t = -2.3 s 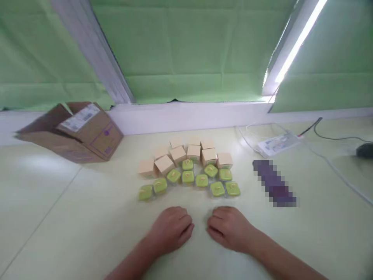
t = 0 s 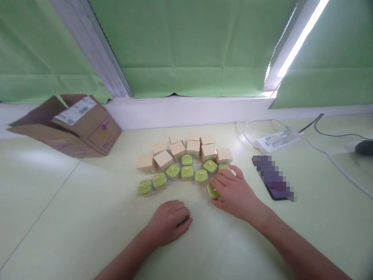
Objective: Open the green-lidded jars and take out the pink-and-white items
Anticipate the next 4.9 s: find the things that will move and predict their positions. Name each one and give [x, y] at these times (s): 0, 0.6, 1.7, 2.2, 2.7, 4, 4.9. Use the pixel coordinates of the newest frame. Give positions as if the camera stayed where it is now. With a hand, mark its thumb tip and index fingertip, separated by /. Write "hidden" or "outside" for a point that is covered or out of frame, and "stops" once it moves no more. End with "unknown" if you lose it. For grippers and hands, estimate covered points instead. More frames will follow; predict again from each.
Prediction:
green square lid: [213, 191] [194, 207] [200, 199] [204, 206] [202, 205] [203, 204] [205, 215]
clear plastic jar: [211, 196] [187, 209] [181, 202] stops
pink-and-white roller: hidden hidden hidden [202, 215] [201, 213] [203, 212] [207, 221]
small yellow loop handle: [207, 194] [198, 206] [206, 195] [206, 197] [204, 195] [204, 198] hidden
left hand: [189, 217]/[185, 222] [188, 221]/[192, 200] [177, 213]/[178, 194] [173, 212]/[177, 193] [177, 215]/[176, 190] [194, 236]/[187, 238] [197, 234]/[195, 224]
right hand: [213, 196]/[209, 186] [192, 224]/[190, 199] [206, 197]/[203, 198] [205, 197]/[208, 207] [205, 195]/[201, 190] [208, 219]/[211, 206] [206, 229]/[201, 212]

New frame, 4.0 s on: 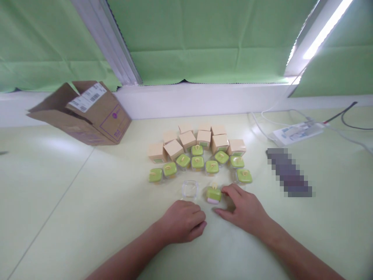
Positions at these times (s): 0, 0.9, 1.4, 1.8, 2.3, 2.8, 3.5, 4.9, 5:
green square lid: [213, 194] [216, 204] [212, 207] [208, 211] [207, 213] [207, 214] [210, 218] [202, 199] [202, 199]
clear plastic jar: [189, 190] [189, 190] [189, 190] [189, 190] [189, 190] [189, 190] [189, 190] [184, 180] [182, 181]
pink-and-white roller: [213, 201] [218, 210] [214, 214] [215, 216] [214, 220] [213, 222] [219, 212] [223, 194] [223, 194]
left hand: [204, 223]/[197, 225] [208, 222]/[207, 212] [213, 217]/[210, 217] [214, 218]/[207, 218] [206, 225]/[207, 225] [207, 227]/[205, 226] [213, 228]/[211, 210] [196, 212]/[198, 190] [195, 213]/[195, 190]
right hand: [218, 208]/[221, 196] [218, 217]/[213, 201] [215, 225]/[210, 203] [210, 228]/[210, 213] [213, 226]/[211, 216] [213, 226]/[211, 219] [215, 223]/[217, 207] [223, 203]/[219, 184] [222, 204]/[222, 183]

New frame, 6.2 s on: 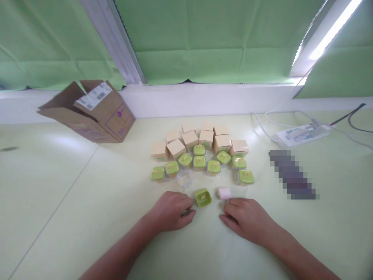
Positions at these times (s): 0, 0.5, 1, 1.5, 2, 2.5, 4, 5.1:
green square lid: [203, 198] [203, 198] [204, 200] [207, 221] [211, 227] [209, 224] [201, 187] [201, 187]
small yellow loop handle: [203, 198] [203, 198] [203, 199] [209, 221] hidden hidden [236, 195] [235, 192]
left hand: [191, 213]/[184, 214] [198, 211]/[196, 189] [199, 210]/[201, 192] [206, 232]/[202, 218] [211, 239]/[204, 226] [207, 234]/[205, 219] [196, 198]/[193, 182] [198, 207]/[192, 212]
right hand: [223, 216]/[230, 219] [224, 216]/[230, 219] [222, 219]/[228, 222] [217, 224]/[216, 226] [216, 227]/[221, 232] [217, 225]/[218, 229] [240, 198]/[235, 196] [239, 206]/[247, 216]

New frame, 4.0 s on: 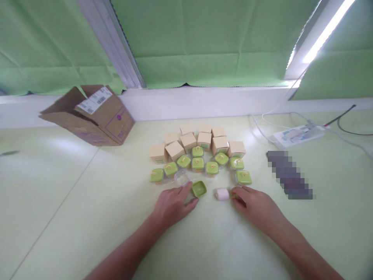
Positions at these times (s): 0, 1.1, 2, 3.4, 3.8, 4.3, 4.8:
green square lid: [244, 177] [244, 177] [244, 177] [228, 218] [218, 225] [212, 221] [211, 221]
clear plastic jar: [241, 183] [241, 183] [241, 183] [221, 221] [210, 227] [202, 222] [200, 222]
small yellow loop handle: [244, 176] [244, 176] [244, 176] [229, 215] [219, 221] [213, 218] [215, 220]
left hand: [194, 199]/[191, 184] [196, 208]/[191, 213] [196, 209]/[191, 213] [205, 229]/[204, 213] [209, 244]/[210, 216] [205, 237]/[211, 211] [203, 237]/[210, 210]
right hand: [238, 199]/[233, 197] [237, 206]/[245, 217] [245, 183]/[251, 170] [229, 232]/[226, 211] [219, 245]/[220, 222] [211, 245]/[211, 214] [217, 223]/[214, 225]

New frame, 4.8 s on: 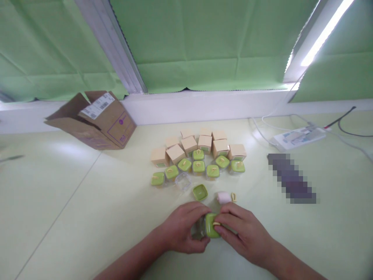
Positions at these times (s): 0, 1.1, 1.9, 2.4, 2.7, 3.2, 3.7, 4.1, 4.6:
green square lid: [213, 226] [228, 224] [231, 218] stops
clear plastic jar: [201, 226] [206, 219] [204, 217] stops
small yellow loop handle: [216, 224] [229, 214] [232, 209] [232, 209] [232, 209] [232, 209] [232, 209] [232, 208] [229, 207]
left hand: [205, 241]/[212, 214] [197, 231]/[207, 208] [198, 233]/[203, 205] [186, 200]/[183, 209] stops
right hand: [218, 228]/[216, 229] [228, 214]/[235, 225] [236, 200]/[242, 213] [247, 194]/[252, 203] [247, 196]/[249, 201] [247, 197]/[250, 202] [246, 196]/[250, 202] [234, 219]/[237, 217] [235, 228]/[230, 214]

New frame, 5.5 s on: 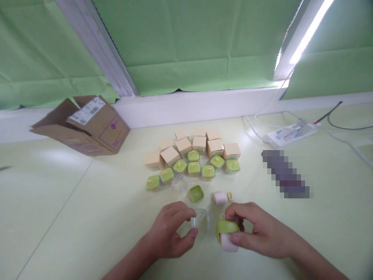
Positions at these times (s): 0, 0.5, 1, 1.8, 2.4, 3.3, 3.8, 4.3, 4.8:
green square lid: [227, 228] [217, 236] [214, 230] [208, 231] [208, 232] [205, 224] [186, 203] [188, 208] [191, 211]
clear plastic jar: [200, 219] [200, 219] [200, 219] [200, 219] [200, 219] [200, 219] [200, 219] [203, 222] [205, 226]
pink-and-white roller: [229, 242] [220, 251] [217, 243] [216, 245] [215, 246] [225, 229] [223, 218] [221, 218] [220, 219]
small yellow loop handle: [222, 218] hidden hidden hidden hidden [205, 224] [185, 202] [187, 208] [191, 210]
left hand: [192, 228]/[196, 221] [212, 262]/[216, 229] [211, 252]/[214, 231] [211, 250]/[210, 244] [207, 252]/[206, 246] [200, 237]/[205, 216] [180, 214]/[184, 196] [180, 218]/[185, 203] [184, 220]/[188, 206]
right hand: [229, 242]/[231, 232] [221, 249]/[222, 243] [221, 267]/[214, 224] [212, 253]/[209, 233] [212, 253]/[208, 236] [224, 245]/[220, 217] [220, 222]/[216, 211] [220, 225]/[218, 216] [220, 228]/[218, 216]

